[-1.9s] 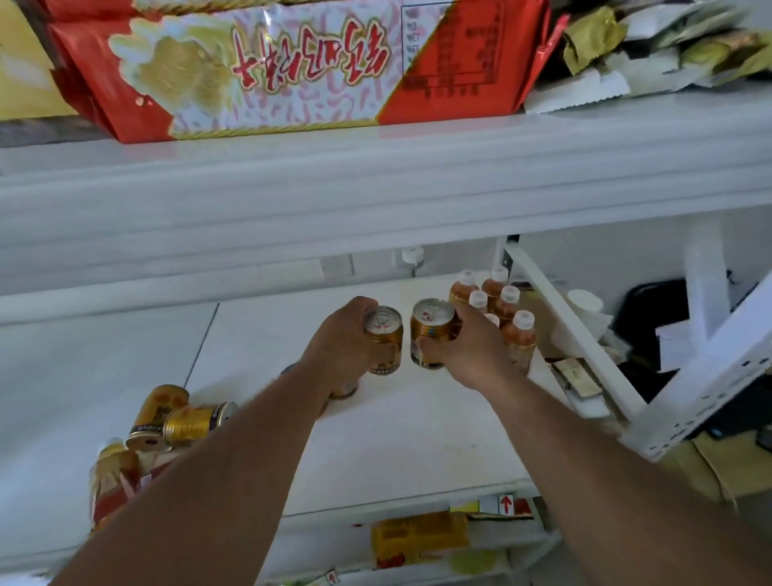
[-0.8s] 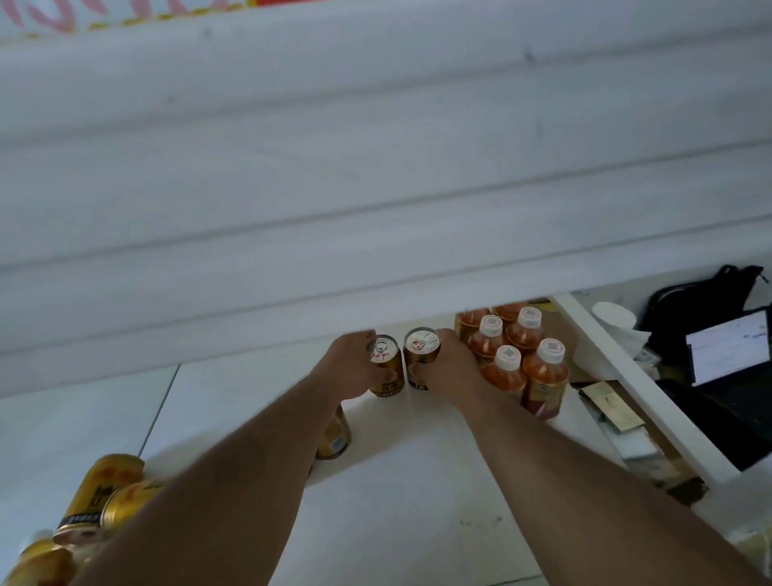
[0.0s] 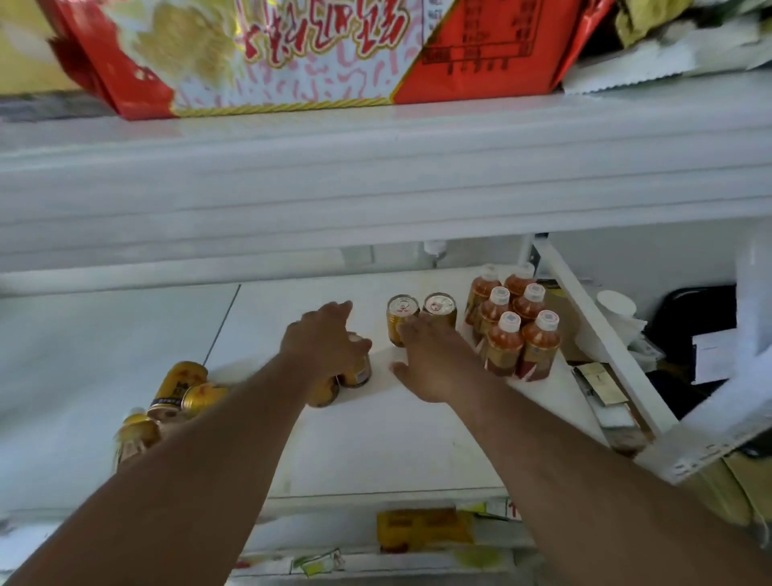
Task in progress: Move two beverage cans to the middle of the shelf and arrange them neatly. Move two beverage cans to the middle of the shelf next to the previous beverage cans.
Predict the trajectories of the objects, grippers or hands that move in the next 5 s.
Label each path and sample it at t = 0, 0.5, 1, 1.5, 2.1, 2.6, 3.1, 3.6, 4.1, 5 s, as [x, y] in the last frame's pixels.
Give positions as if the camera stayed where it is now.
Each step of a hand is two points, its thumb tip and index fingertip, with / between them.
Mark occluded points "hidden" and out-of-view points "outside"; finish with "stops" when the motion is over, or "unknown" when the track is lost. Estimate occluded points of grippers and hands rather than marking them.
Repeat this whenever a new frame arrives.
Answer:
gold beverage can: [322, 389] [322, 389] [322, 389] [322, 389] [322, 389] [322, 389] [310, 371] [309, 368] [300, 373] [321, 513]
gold beverage can: [355, 366] [355, 366] [355, 366] [355, 366] [355, 366] [355, 366] [348, 357] [349, 356] [358, 355] [405, 475]
left hand: [368, 337]/[348, 298] [382, 435]/[347, 387] [357, 492]/[320, 427] [264, 543]/[237, 464] [295, 460]/[261, 399] [319, 407]/[287, 359] [322, 392]/[307, 363] [322, 389]/[308, 358] [310, 389]/[301, 353] [342, 543]/[327, 478]
right hand: [391, 361]/[405, 324] [398, 436]/[407, 381] [382, 481]/[395, 413] [303, 533]/[339, 447] [323, 453]/[355, 391] [340, 397]/[368, 355] [331, 381]/[354, 345] [336, 374]/[353, 338] [340, 364]/[366, 324] [381, 504]/[421, 421]

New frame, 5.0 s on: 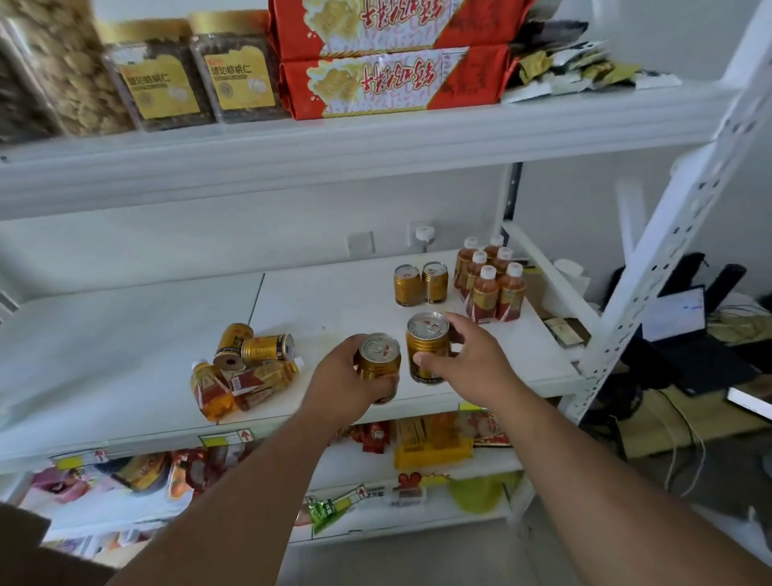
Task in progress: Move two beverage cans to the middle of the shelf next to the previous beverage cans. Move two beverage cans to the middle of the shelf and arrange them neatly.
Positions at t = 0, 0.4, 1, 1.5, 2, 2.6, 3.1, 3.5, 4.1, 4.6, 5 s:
gold beverage can: [379, 366] [383, 410] [426, 409] [450, 366] [418, 319] [409, 308] [411, 302] stops
gold beverage can: [428, 347] [441, 389] [489, 395] [504, 347] [461, 304] [442, 298] stops
left hand: [394, 380]/[381, 343] [400, 426]/[385, 384] [449, 427]/[426, 379] [477, 377]/[448, 337] [435, 326]/[417, 298] [420, 313]/[408, 290] [425, 312]/[417, 293] [427, 309]/[415, 290] [425, 309]/[398, 288] [412, 320]/[389, 292] [411, 357]/[380, 327]
right hand: [417, 354]/[436, 312] [428, 400]/[449, 353] [476, 405]/[497, 355] [498, 354]/[514, 309] [452, 307]/[468, 274] [433, 301]/[443, 277] [432, 302]/[441, 281] [430, 304]/[446, 281] [430, 306]/[445, 288] [417, 315]/[425, 289] [423, 355]/[425, 324]

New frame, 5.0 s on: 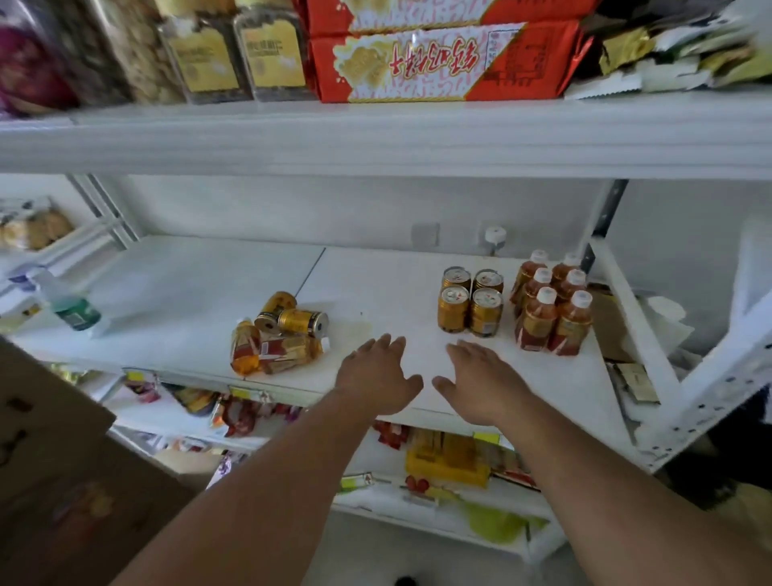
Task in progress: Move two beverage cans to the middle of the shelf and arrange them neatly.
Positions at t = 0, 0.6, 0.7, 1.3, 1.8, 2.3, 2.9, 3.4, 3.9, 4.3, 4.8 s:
gold beverage can: [275, 311] [275, 311] [275, 311] [275, 311] [275, 311] [275, 311] [275, 312] [274, 289] [281, 273] [286, 289] [281, 345]
gold beverage can: [303, 323] [303, 323] [303, 323] [303, 323] [303, 323] [303, 323] [297, 321] [303, 299] [312, 283] [336, 311] [345, 383]
left hand: [420, 373]/[400, 332] [314, 433]/[300, 379] [285, 443]/[273, 388] [218, 433]/[213, 387] [236, 360]/[237, 338] [258, 302]/[251, 295] [283, 301]/[261, 309] [275, 282]/[268, 284] [276, 266]/[277, 254] [280, 284]/[275, 263] [271, 352]/[268, 315]
right hand: [434, 374]/[450, 340] [331, 435]/[360, 387] [299, 444]/[334, 397] [225, 431]/[264, 387] [263, 362]/[290, 342] [274, 318]/[301, 296] [284, 332]/[303, 316] [288, 311]/[306, 296] [294, 283]/[315, 269] [315, 311]/[336, 294] [312, 389]/[348, 361]

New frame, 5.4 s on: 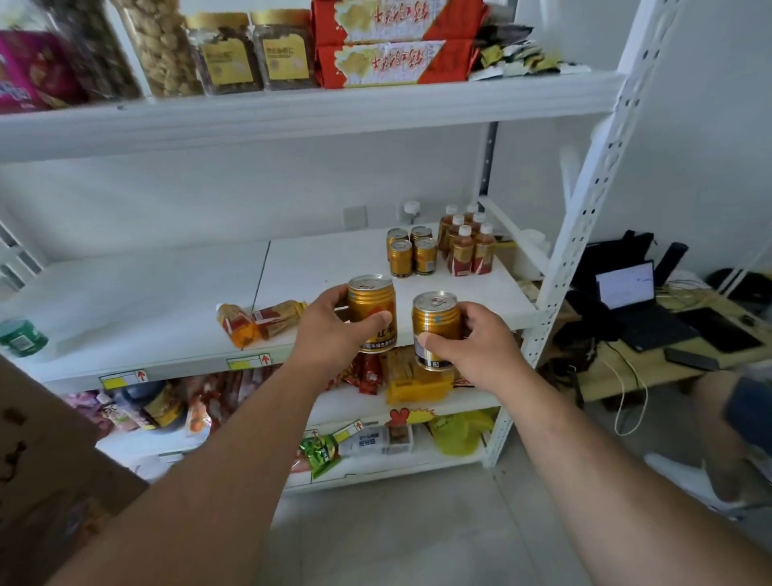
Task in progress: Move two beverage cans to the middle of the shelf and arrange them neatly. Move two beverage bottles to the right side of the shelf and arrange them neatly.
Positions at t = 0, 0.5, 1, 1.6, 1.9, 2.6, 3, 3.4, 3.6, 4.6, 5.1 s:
gold beverage can: [372, 313] [448, 312] [424, 273] [418, 253] [417, 252] [405, 264] [405, 270] stops
gold beverage can: [437, 330] [507, 325] [474, 284] [457, 261] [449, 258] [433, 266] stops
left hand: [388, 311]/[360, 285] [471, 311]/[435, 285] [439, 270]/[413, 250] [432, 252]/[411, 236] [427, 253]/[411, 236] [416, 269]/[399, 251] [415, 276]/[397, 258] [408, 276]/[382, 257] [402, 277]/[381, 258] [350, 353]/[313, 326] [247, 401]/[225, 382]
right hand: [420, 337]/[439, 310] [498, 332]/[507, 306] [464, 288]/[475, 267] [449, 264]/[456, 246] [442, 262]/[450, 246] [425, 272]/[435, 257] [425, 276]/[435, 258] [428, 272]/[446, 257] [436, 266]/[448, 252] [359, 356]/[367, 316] [257, 404]/[282, 370]

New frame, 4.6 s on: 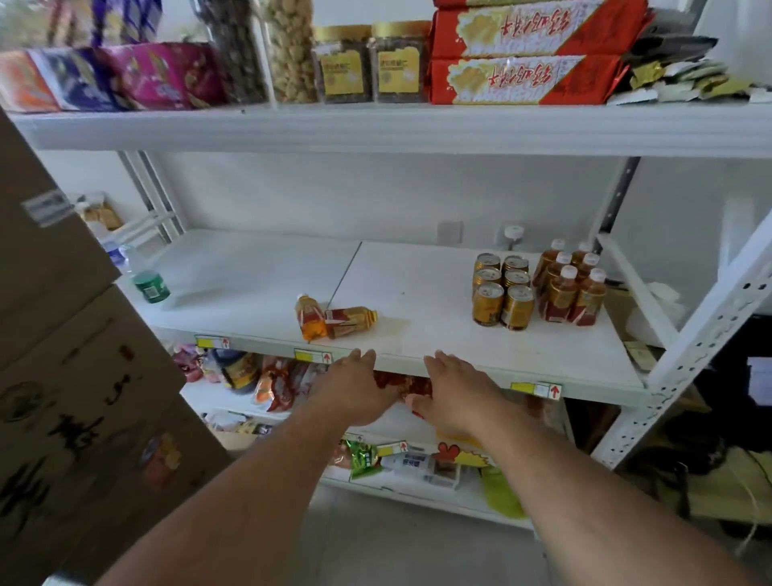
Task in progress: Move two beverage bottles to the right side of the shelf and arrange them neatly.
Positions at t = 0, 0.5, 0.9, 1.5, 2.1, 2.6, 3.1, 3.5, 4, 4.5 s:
amber tea bottle with white cap: [310, 318] [310, 318] [310, 318] [309, 316] [315, 313] [330, 264] [360, 274] [376, 298] [392, 362] [480, 414]
amber tea bottle with white cap: [351, 320] [351, 320] [351, 320] [347, 319] [356, 322] [366, 283] [402, 300] [431, 328] [456, 408] [562, 472]
left hand: [398, 385]/[370, 345] [288, 405]/[278, 377] [303, 357]/[292, 341] [303, 299]/[290, 318] [315, 298]/[305, 308] [324, 254]/[319, 250] [361, 270]/[351, 258] [379, 298]/[363, 281] [391, 378]/[374, 346] [507, 450]/[470, 404]
right hand: [407, 392]/[427, 349] [297, 410]/[331, 381] [311, 360]/[338, 338] [337, 300]/[341, 319] [341, 299]/[351, 314] [342, 272]/[362, 264] [383, 294]/[395, 280] [408, 329]/[422, 309] [422, 421]/[438, 399] [543, 502]/[560, 474]

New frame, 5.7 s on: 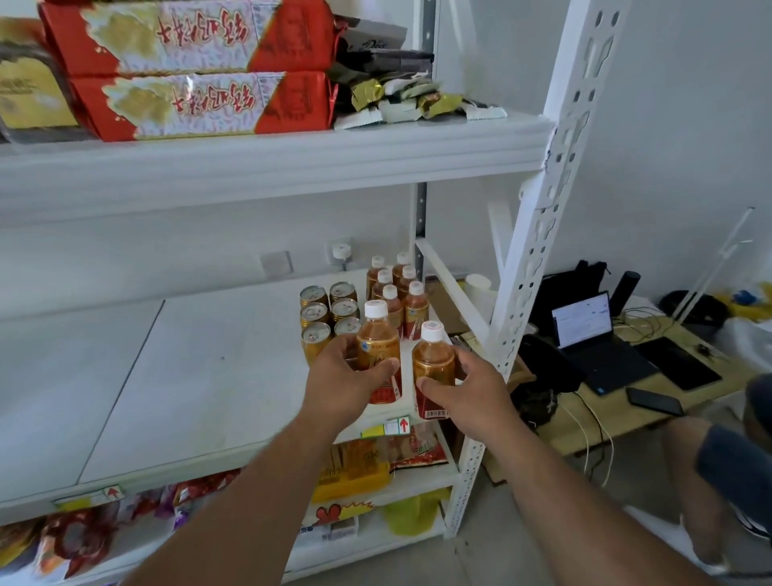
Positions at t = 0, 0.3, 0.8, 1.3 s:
amber tea bottle with white cap: [379, 353] [395, 332] stops
amber tea bottle with white cap: [434, 371] [438, 343] [431, 333] [424, 330]
left hand: [394, 361]/[370, 342] [409, 340]/[386, 324] stops
right hand: [419, 381]/[429, 352] [426, 354]/[434, 327] [419, 341]/[431, 320] [412, 342]/[425, 317]

